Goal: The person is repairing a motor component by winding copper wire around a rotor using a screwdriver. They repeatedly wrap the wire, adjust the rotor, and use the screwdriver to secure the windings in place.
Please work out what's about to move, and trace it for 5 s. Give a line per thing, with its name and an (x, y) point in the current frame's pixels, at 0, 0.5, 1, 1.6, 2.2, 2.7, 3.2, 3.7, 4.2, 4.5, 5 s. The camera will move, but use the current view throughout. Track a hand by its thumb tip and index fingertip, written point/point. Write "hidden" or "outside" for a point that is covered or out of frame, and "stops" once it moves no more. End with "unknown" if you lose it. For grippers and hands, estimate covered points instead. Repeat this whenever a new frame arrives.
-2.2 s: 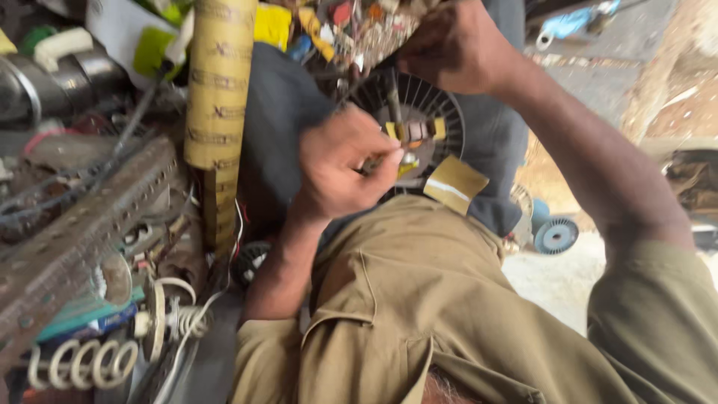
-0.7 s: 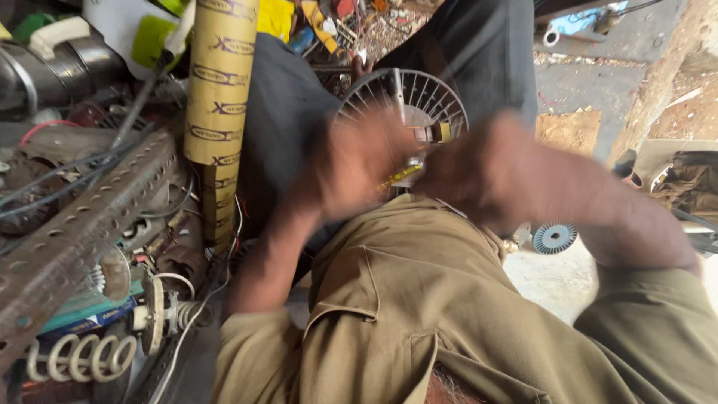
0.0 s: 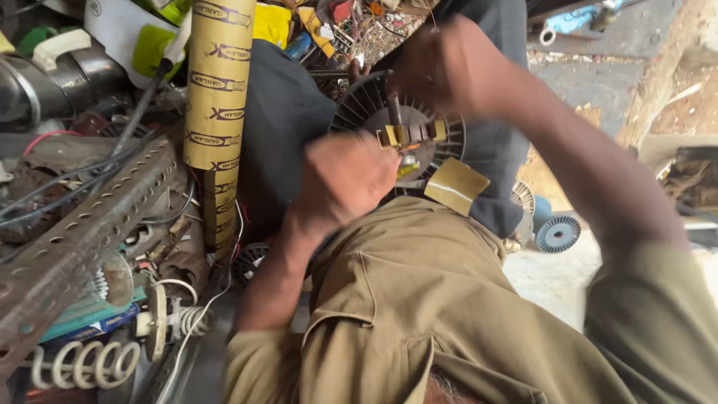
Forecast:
thin copper wire: (433, 20) (447, 39) (433, 51) (406, 54) (448, 55) (409, 143) (407, 146) (418, 128) (438, 64) (447, 46) (407, 151)
left hand: (392, 179)/(386, 177) (401, 184)/(401, 173) (396, 132)/(391, 128) (397, 156)/(391, 150) (394, 185)/(394, 175) (393, 114)/(391, 111) (411, 95)/(406, 88) (424, 102)/(408, 86) (429, 89)/(406, 83) (402, 172)/(391, 164) (403, 121)/(400, 110)
right hand: (421, 109)/(415, 97) (427, 151)/(430, 147) (439, 188)/(430, 182) (430, 179)/(429, 170) (418, 155)/(421, 151) (436, 183)/(437, 181) (447, 196)/(449, 188) (451, 128)/(455, 123) (454, 77)/(445, 69) (430, 150)/(422, 145) (446, 205)/(432, 194)

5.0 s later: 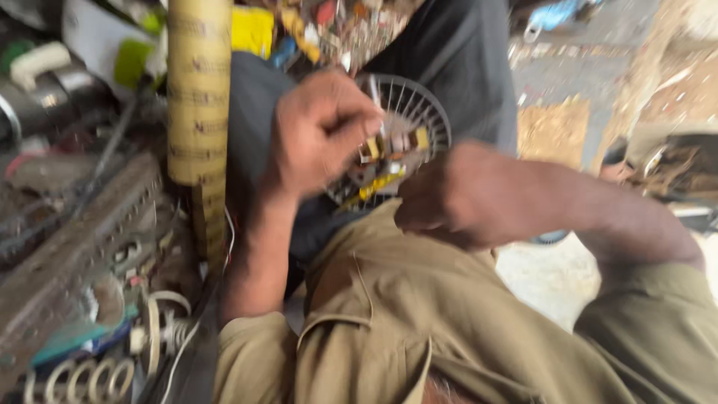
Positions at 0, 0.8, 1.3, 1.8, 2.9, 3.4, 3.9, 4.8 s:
thin copper wire: (397, 157) (389, 114) (439, 76) (443, 90) (452, 53) hidden hidden (398, 159)
left hand: (392, 128)/(388, 118) (383, 144)/(372, 147) (385, 178)/(389, 166) (378, 137)/(370, 113) (416, 90)/(410, 90) (390, 169)/(386, 165) (388, 166)/(383, 147) (401, 117)/(397, 111)
right hand: (438, 209)/(424, 199) (404, 88)/(398, 79) (434, 192)/(421, 181) (457, 84)/(456, 84) (489, 52)/(492, 44) unknown

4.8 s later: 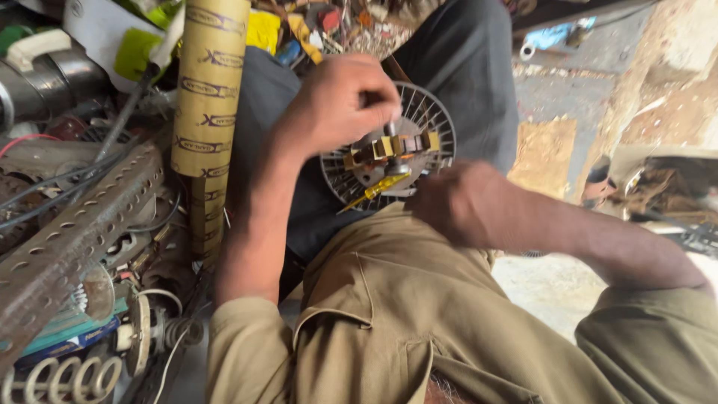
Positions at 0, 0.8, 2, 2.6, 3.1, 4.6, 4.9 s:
thin copper wire: (404, 157) (432, 39) (397, 115) (400, 114) (394, 122) (404, 159) (405, 103)
left hand: (409, 115)/(405, 108) (403, 175)/(399, 167) (395, 164)/(389, 160) (397, 146)/(387, 140) (392, 169)/(384, 168) (408, 129)/(404, 120) (390, 122)/(378, 123)
right hand: (426, 198)/(425, 195) (407, 130)/(417, 121) (413, 111)/(408, 109) (410, 91)/(409, 84) (414, 117)/(402, 104) (426, 198)/(425, 192) (423, 88)/(422, 79)

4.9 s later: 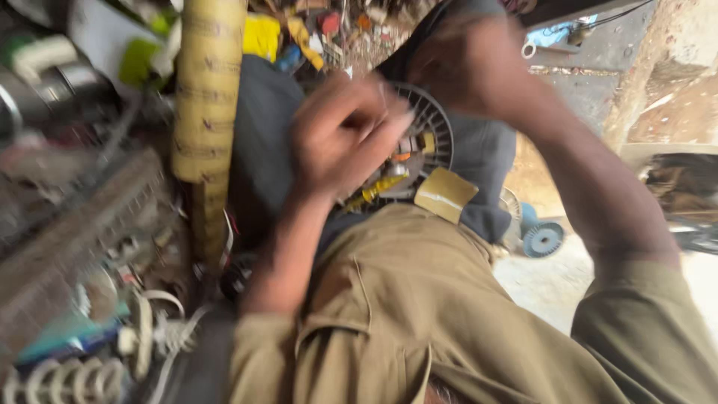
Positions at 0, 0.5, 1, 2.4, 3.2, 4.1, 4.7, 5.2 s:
thin copper wire: (406, 101) (397, 120) (434, 39) (414, 97) (442, 48) (379, 155) (380, 120) (398, 138)
left hand: (390, 121)/(379, 121) (381, 153)/(372, 152) (397, 178)/(389, 176) (416, 104)/(401, 98) (406, 154)/(407, 146) (384, 174)/(381, 169) (363, 169)/(357, 161) (404, 174)/(401, 169)
right hand: (425, 86)/(423, 77) (408, 92)/(409, 87) (416, 133)/(413, 127) (427, 106)/(426, 98) (430, 184)/(416, 172) (386, 152)/(383, 148) (393, 109)/(390, 93) (398, 124)/(396, 113)

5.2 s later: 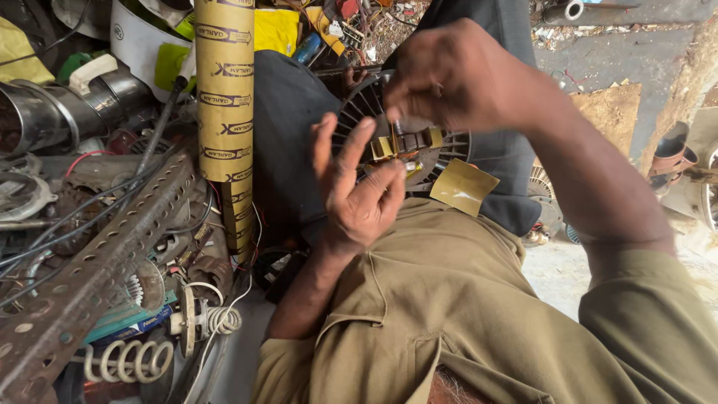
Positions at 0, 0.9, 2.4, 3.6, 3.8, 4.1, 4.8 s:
thin copper wire: (395, 135) (385, 74) (402, 174) (436, 61) (397, 68) (416, 81) (437, 78)
motor rotor with shaft and yellow insulation: (402, 144) (408, 134) (421, 137) (393, 144) stops
left hand: (404, 171)/(400, 167) (415, 136)/(413, 129) (398, 174)/(410, 164) (403, 115)/(394, 108) (404, 165)/(401, 153) (397, 124)/(378, 120) (406, 122)/(386, 105)
right hand: (393, 120)/(391, 109) (382, 90)/(392, 81) (423, 204)/(421, 194) (451, 167)/(439, 156) (429, 196)/(422, 185) (417, 79)/(421, 72) (458, 70)/(456, 70)

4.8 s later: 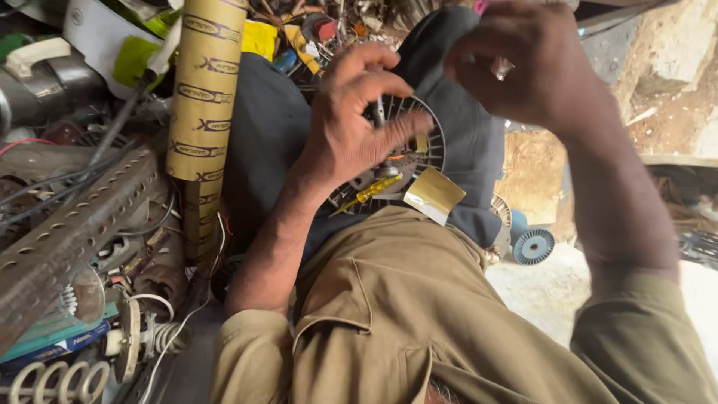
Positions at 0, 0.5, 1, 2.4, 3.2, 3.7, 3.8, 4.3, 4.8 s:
thin copper wire: (444, 81) (437, 68) (410, 107) (417, 57) (405, 116) (404, 126) (404, 112) (398, 111) (434, 57)
left hand: (419, 116)/(401, 97) (412, 116)/(396, 113) (401, 161)/(395, 154) (402, 157)/(394, 140) (396, 155)/(388, 153) (386, 165)/(384, 158) (398, 143)/(387, 137) (378, 162)/(376, 160) (387, 157)/(381, 162)
right hand: (466, 75)/(464, 75) (439, 61)/(447, 60) (415, 106)/(409, 96) (433, 187)/(422, 171) (412, 102)/(412, 95) (408, 122)/(417, 110) (416, 94)/(415, 79) (415, 114)/(404, 103) (430, 166)/(416, 145)

